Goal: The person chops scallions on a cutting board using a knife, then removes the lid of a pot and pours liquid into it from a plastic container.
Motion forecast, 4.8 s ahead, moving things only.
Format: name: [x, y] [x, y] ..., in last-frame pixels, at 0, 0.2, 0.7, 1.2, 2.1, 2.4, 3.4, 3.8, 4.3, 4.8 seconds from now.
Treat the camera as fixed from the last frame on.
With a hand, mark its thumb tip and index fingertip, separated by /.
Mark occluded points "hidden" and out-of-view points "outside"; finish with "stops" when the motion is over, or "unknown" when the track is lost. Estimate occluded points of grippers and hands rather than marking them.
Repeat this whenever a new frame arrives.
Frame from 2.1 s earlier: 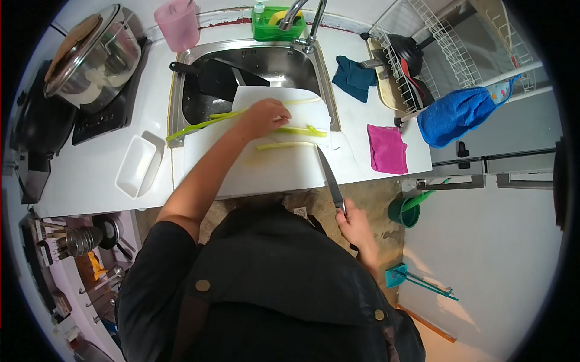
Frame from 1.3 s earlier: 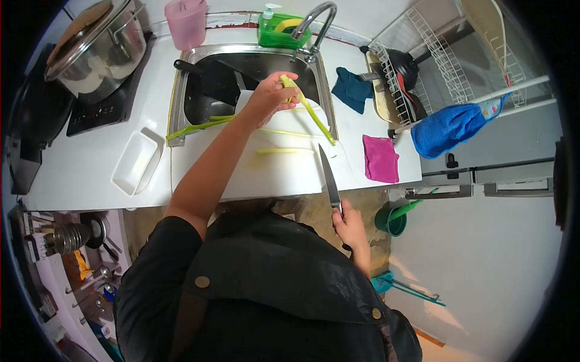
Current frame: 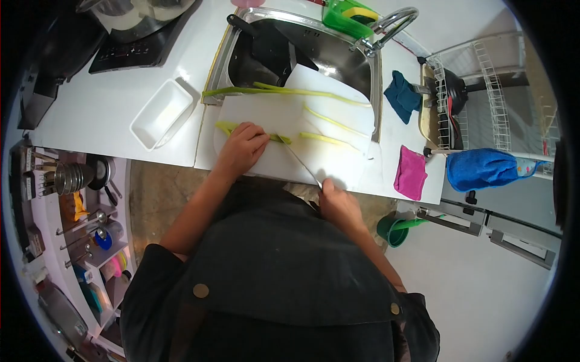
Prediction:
steel kitchen knife: [313, 176] [317, 179] [298, 164] [277, 166] [310, 162] [320, 163] stops
short scallion stalk: [258, 134] [260, 134] [258, 134] [258, 133] [254, 136] [248, 131] [239, 130] [233, 117] [273, 117] [331, 126]
left hand: [265, 142]/[267, 138] [264, 143]/[266, 138] [243, 137]/[246, 128] [241, 137]/[241, 132] [223, 144]/[222, 123] [230, 137]/[223, 125] [235, 128]/[237, 116] [237, 120]/[241, 111] [278, 117]/[282, 107] [284, 90]/[287, 76]
right hand: [319, 192]/[328, 190] [328, 197]/[336, 195] [307, 181]/[315, 179] [289, 183]/[295, 182] [324, 169]/[330, 158] [267, 132]/[266, 124] [259, 106]/[256, 116] [358, 214]/[351, 212] [338, 166]/[332, 159] [345, 224]/[341, 224]

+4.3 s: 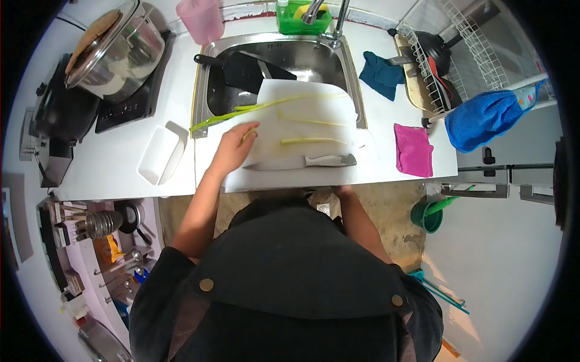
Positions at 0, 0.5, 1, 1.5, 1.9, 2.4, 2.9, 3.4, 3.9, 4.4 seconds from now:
short scallion stalk: [248, 134] [304, 126] stops
long scallion with green leaves: [267, 104] [261, 106] [247, 64] [202, 65] [211, 71] [230, 80] [167, 75] [163, 80] [163, 81] [198, 92]
left hand: [253, 132]/[256, 123] [252, 107]/[251, 94] [237, 71]/[240, 68] [186, 65]/[201, 46] [178, 62]/[200, 45] [203, 61]/[217, 63] [126, 52]/[138, 53] [124, 54]/[135, 56] [124, 57]/[134, 62] [148, 68]/[170, 71]
right hand: [341, 164]/[335, 158] [366, 221]/[362, 221] [392, 144]/[391, 138] [256, 122]/[252, 114] [226, 108]/[231, 93] [247, 111]/[243, 111] [419, 208]/[414, 210] [377, 198]/[377, 197] [310, 116]/[313, 99] [376, 123]/[376, 117]

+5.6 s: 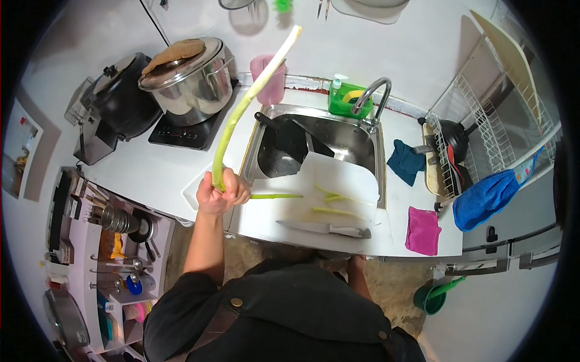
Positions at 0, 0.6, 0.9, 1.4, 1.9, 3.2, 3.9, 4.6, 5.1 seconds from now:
steel kitchen knife: [325, 229] [325, 229] [325, 229] [325, 229] [325, 229] [325, 227] [327, 228] [311, 227] [308, 235]
long scallion with green leaves: [217, 174] [253, 178] [276, 199] [278, 207] [277, 205] [292, 202] [277, 210] [270, 211] [260, 214]
left hand: [202, 170]/[228, 199] [231, 176]/[241, 210] [255, 190]/[256, 217] [259, 202]/[255, 227] [262, 197]/[259, 223] [301, 207]/[299, 199] [279, 217]/[279, 211] [271, 217]/[274, 212] [253, 219]/[254, 206]
right hand: [357, 247]/[357, 244] [400, 205]/[424, 184] [356, 192]/[361, 180] [363, 199]/[352, 197] [376, 203]/[369, 201] [350, 241]/[354, 233] [340, 249]/[343, 241] [319, 246]/[326, 246] [323, 255]/[331, 252]

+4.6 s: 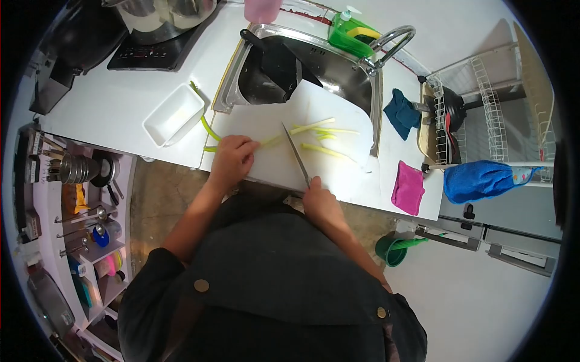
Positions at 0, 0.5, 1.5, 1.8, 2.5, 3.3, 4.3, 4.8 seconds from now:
steel kitchen knife: [303, 169] [305, 181] [291, 174] [303, 186] [352, 176] [373, 194] [345, 193] [348, 177]
long scallion with green leaves: [254, 146] [240, 149] [243, 156] [239, 150] [297, 107] [324, 124] [314, 130] [314, 130]
white scallion stem piece: [313, 125] [313, 125] [313, 125] [313, 125] [313, 125] hidden [287, 113] [323, 132]
left hand: [253, 153]/[258, 147] [231, 155]/[234, 139] [242, 166]/[244, 161] [234, 156]/[236, 149] [289, 112]/[293, 105] [305, 135]/[304, 129] [277, 140]/[287, 122] [307, 166]/[318, 141]
right hand: [308, 191]/[315, 191] [318, 205]/[326, 202] [302, 194]/[308, 190] [317, 206]/[322, 203] [354, 201]/[357, 200] [362, 217]/[362, 218] [347, 203]/[349, 188] [317, 168]/[320, 156]

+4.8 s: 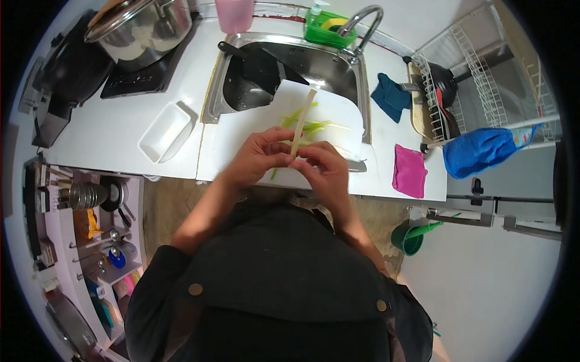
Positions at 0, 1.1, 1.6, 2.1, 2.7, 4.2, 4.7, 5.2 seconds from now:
steel kitchen knife: [350, 166] [350, 166] [350, 166] [350, 166] [350, 166] [369, 158] [344, 102] [321, 70]
long scallion with green leaves: [290, 122] [290, 122] [282, 134] [292, 101] [320, 115] stops
white scallion stem piece: [301, 125] [277, 127] [200, 138] [210, 141] [251, 165] [261, 155] stops
left hand: [289, 160]/[298, 134] [270, 152]/[282, 136] [205, 146]/[211, 153] [209, 152]/[220, 159] [242, 165]/[246, 155] [265, 165]/[272, 157] stops
right hand: [301, 162]/[302, 149] [353, 80]/[353, 75] [292, 142]/[276, 135] [286, 117]/[277, 115] [346, 118]/[351, 109] [369, 181]/[374, 176] [348, 119]/[350, 123] [336, 72]/[331, 66]

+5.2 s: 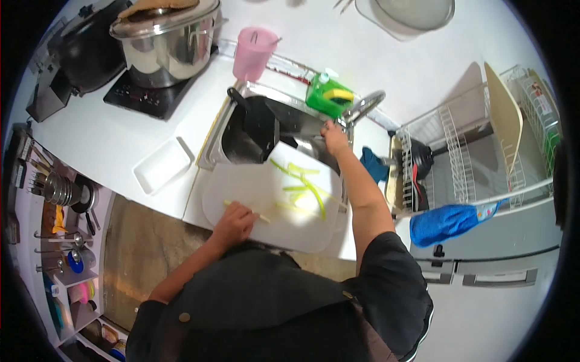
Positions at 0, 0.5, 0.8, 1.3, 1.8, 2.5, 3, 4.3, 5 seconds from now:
steel kitchen knife: [314, 138] [321, 136] [303, 135] [318, 141] [316, 140] [339, 149] [311, 131] [296, 245] [339, 233]
left hand: [249, 223]/[256, 217] [249, 222]/[255, 216] [250, 224]/[256, 218] [250, 224]/[255, 217] [250, 224]/[255, 217] [250, 224]/[255, 217] [252, 222]/[254, 216] [261, 227]/[267, 222] [262, 222]/[270, 215]
right hand: [327, 141]/[324, 135] [331, 131]/[329, 123] [322, 133]/[319, 128] [337, 144]/[336, 135] [329, 146]/[333, 140] [349, 150]/[350, 154] [323, 139]/[320, 135] [301, 264]/[307, 261] [343, 241]/[350, 233]

